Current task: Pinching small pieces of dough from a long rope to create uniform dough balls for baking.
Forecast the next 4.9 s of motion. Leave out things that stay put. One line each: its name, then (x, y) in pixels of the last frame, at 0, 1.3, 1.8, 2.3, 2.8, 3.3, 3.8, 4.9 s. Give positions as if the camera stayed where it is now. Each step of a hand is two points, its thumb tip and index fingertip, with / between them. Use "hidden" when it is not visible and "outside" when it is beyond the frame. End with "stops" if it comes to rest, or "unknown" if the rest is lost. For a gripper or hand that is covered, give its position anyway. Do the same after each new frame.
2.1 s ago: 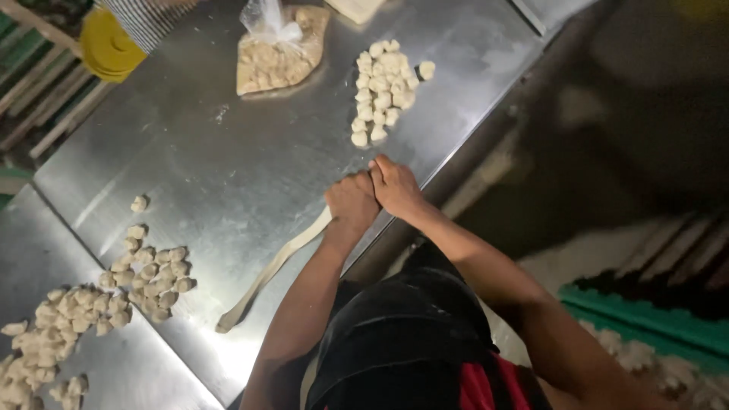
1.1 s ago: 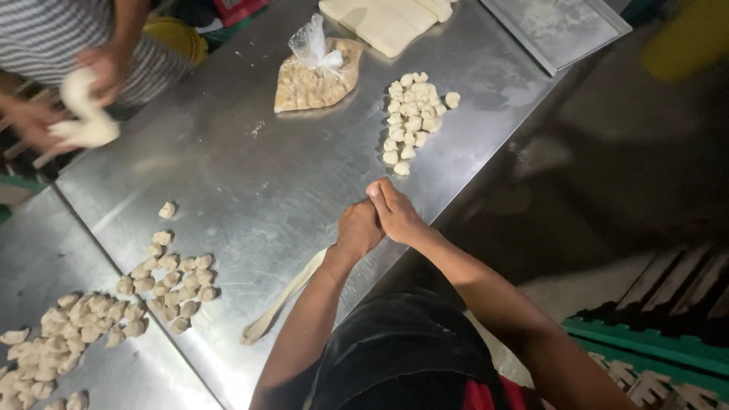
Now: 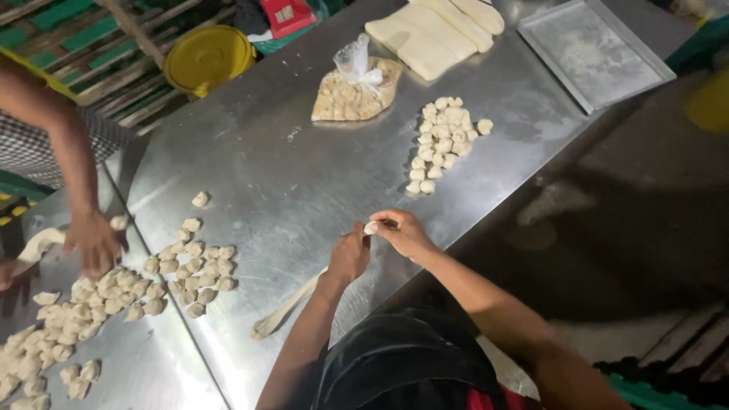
long dough rope: (302, 293) (275, 323) (302, 302) (370, 191) (360, 244) (421, 196) (385, 238) (375, 238)
left hand: (369, 236)/(365, 227) (335, 248)/(333, 235) (366, 253)/(351, 233) (376, 214)/(365, 205) (408, 196)/(402, 193) (407, 207)/(409, 177) (437, 199)/(433, 197) (385, 211)/(382, 198)
right hand: (373, 225)/(370, 219) (147, 264)/(161, 246) (365, 244)/(362, 239) (378, 200)/(366, 175) (407, 175)/(411, 178) (420, 202)/(417, 181) (441, 178)/(435, 167) (393, 203)/(384, 190)

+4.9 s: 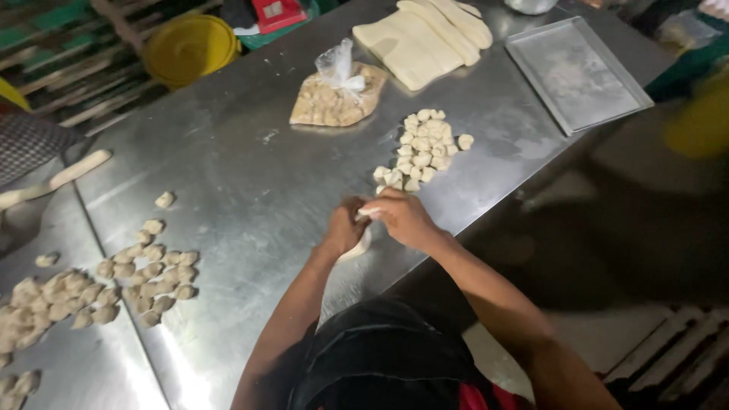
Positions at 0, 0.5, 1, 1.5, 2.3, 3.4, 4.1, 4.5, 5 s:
long dough rope: (359, 245) (316, 259) (321, 255) (336, 214) (357, 212) (366, 211) (320, 234) (311, 260) (316, 263)
left hand: (373, 218)/(371, 205) (371, 218)/(366, 214) (335, 229)/(333, 189) (343, 227)/(338, 219) (359, 223)/(360, 220) (368, 216)/(366, 217) (344, 224)/(340, 218) (336, 276)/(333, 245) (344, 281)/(309, 251)
right hand: (380, 212)/(371, 198) (374, 194)/(378, 203) (344, 222)/(340, 208) (334, 201)/(340, 206) (362, 195)/(359, 191) (372, 195)/(369, 186) (343, 261)/(345, 260) (405, 240)/(404, 213) (347, 265)/(339, 246)

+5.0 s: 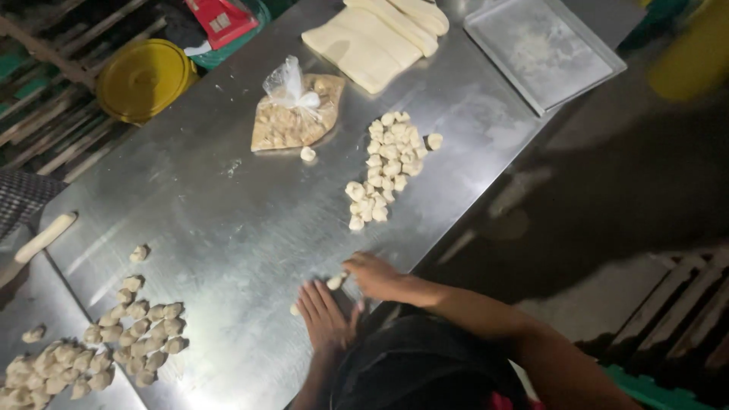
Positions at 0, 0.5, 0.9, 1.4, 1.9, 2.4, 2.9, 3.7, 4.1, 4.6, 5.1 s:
long dough rope: (325, 290) (376, 247) (448, 222) (436, 220) (366, 191) (448, 151) (463, 140) (448, 154) (452, 150) (412, 185) hidden
small dough ball: hidden hidden hidden hidden hidden hidden hidden hidden hidden (453, 182) (396, 121)
left hand: (357, 301)/(315, 280) (379, 260)/(380, 254) (447, 228)/(441, 225) (454, 210)/(450, 211) (383, 188)/(374, 184) (455, 157)/(446, 161) (468, 141)/(465, 144) (450, 161)/(438, 161) (456, 157)/(449, 163) (420, 180)/(412, 177) (469, 156)/(465, 157)
right hand: (356, 284)/(343, 266) (378, 247)/(377, 234) (455, 214)/(452, 204) (455, 190)/(457, 191) (420, 251)/(424, 247) (456, 138)/(453, 134) (462, 117)/(462, 126) (457, 140)/(455, 138) (463, 130)/(453, 131) (452, 177)/(445, 181) (466, 165)/(451, 154)

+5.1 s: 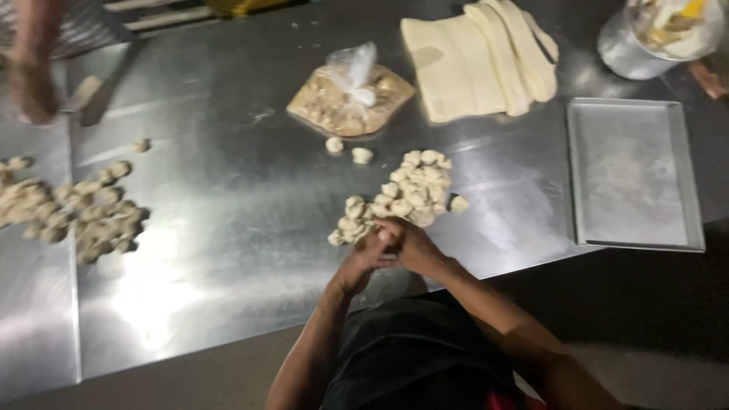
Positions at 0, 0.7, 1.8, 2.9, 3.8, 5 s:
long twisted dough strip: (501, 58) (496, 81) (578, 137) (352, 261) (324, 233) (242, 260)
left hand: (383, 235)/(392, 231) (441, 241)/(431, 238) (477, 148)/(469, 135) (258, 251)/(225, 232) (328, 248)/(328, 240) (291, 231)/(288, 232)
right hand: (385, 240)/(379, 220) (480, 79)/(485, 63) (619, 122)/(622, 94) (433, 275)/(444, 257) (382, 246)/(390, 234) (292, 217)/(299, 229)

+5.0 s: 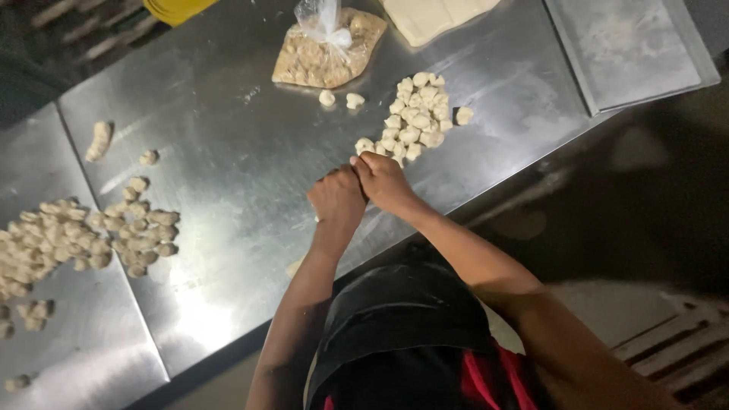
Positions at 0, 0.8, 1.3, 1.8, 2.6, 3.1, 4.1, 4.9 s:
long twisted dough strip: (318, 219) (341, 225) (359, 234) (347, 226) (358, 223) (347, 200) (364, 186) (356, 236)
left hand: (353, 180)/(349, 182) (384, 195)/(379, 190) (340, 188)/(331, 171) (395, 197)/(390, 196) (375, 179)/(377, 173) (385, 186)/(382, 185) (378, 184)/(375, 183) (365, 191)/(363, 167)
right hand: (353, 161)/(361, 173) (372, 170)/(371, 166) (360, 219)/(355, 211) (387, 177)/(383, 174) (387, 167)/(387, 157) (397, 166)/(396, 171) (375, 157)/(380, 163) (371, 194)/(365, 183)

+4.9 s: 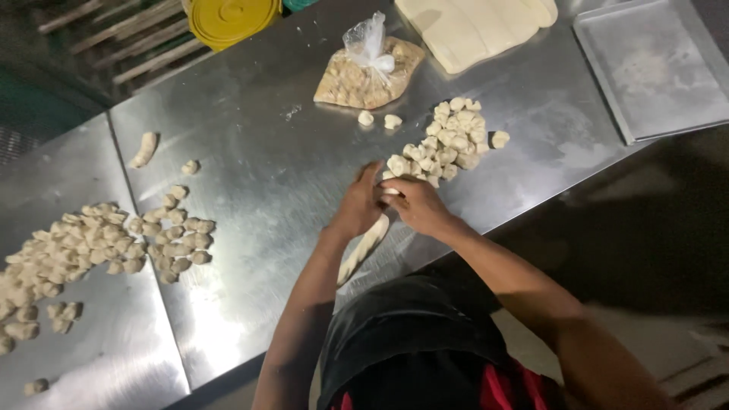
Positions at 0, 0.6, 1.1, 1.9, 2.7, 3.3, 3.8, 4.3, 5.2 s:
long twisted dough strip: (369, 239) (389, 194) (374, 236) (370, 218) (348, 244) (370, 216) (362, 253) (348, 268) (330, 287)
left hand: (380, 196)/(380, 172) (391, 196)/(389, 193) (385, 203)/(378, 181) (379, 227)/(373, 220) (361, 217)/(360, 206) (376, 208)/(372, 211) (388, 224)/(389, 198) (400, 232)/(398, 228) (385, 232)/(378, 230)
right hand: (388, 198)/(383, 187) (403, 178)/(398, 186) (386, 200)/(383, 191) (382, 202)/(381, 209) (370, 213)/(365, 202) (381, 197)/(383, 204) (393, 223)/(393, 213) (407, 208)/(411, 215) (380, 220)/(377, 210)

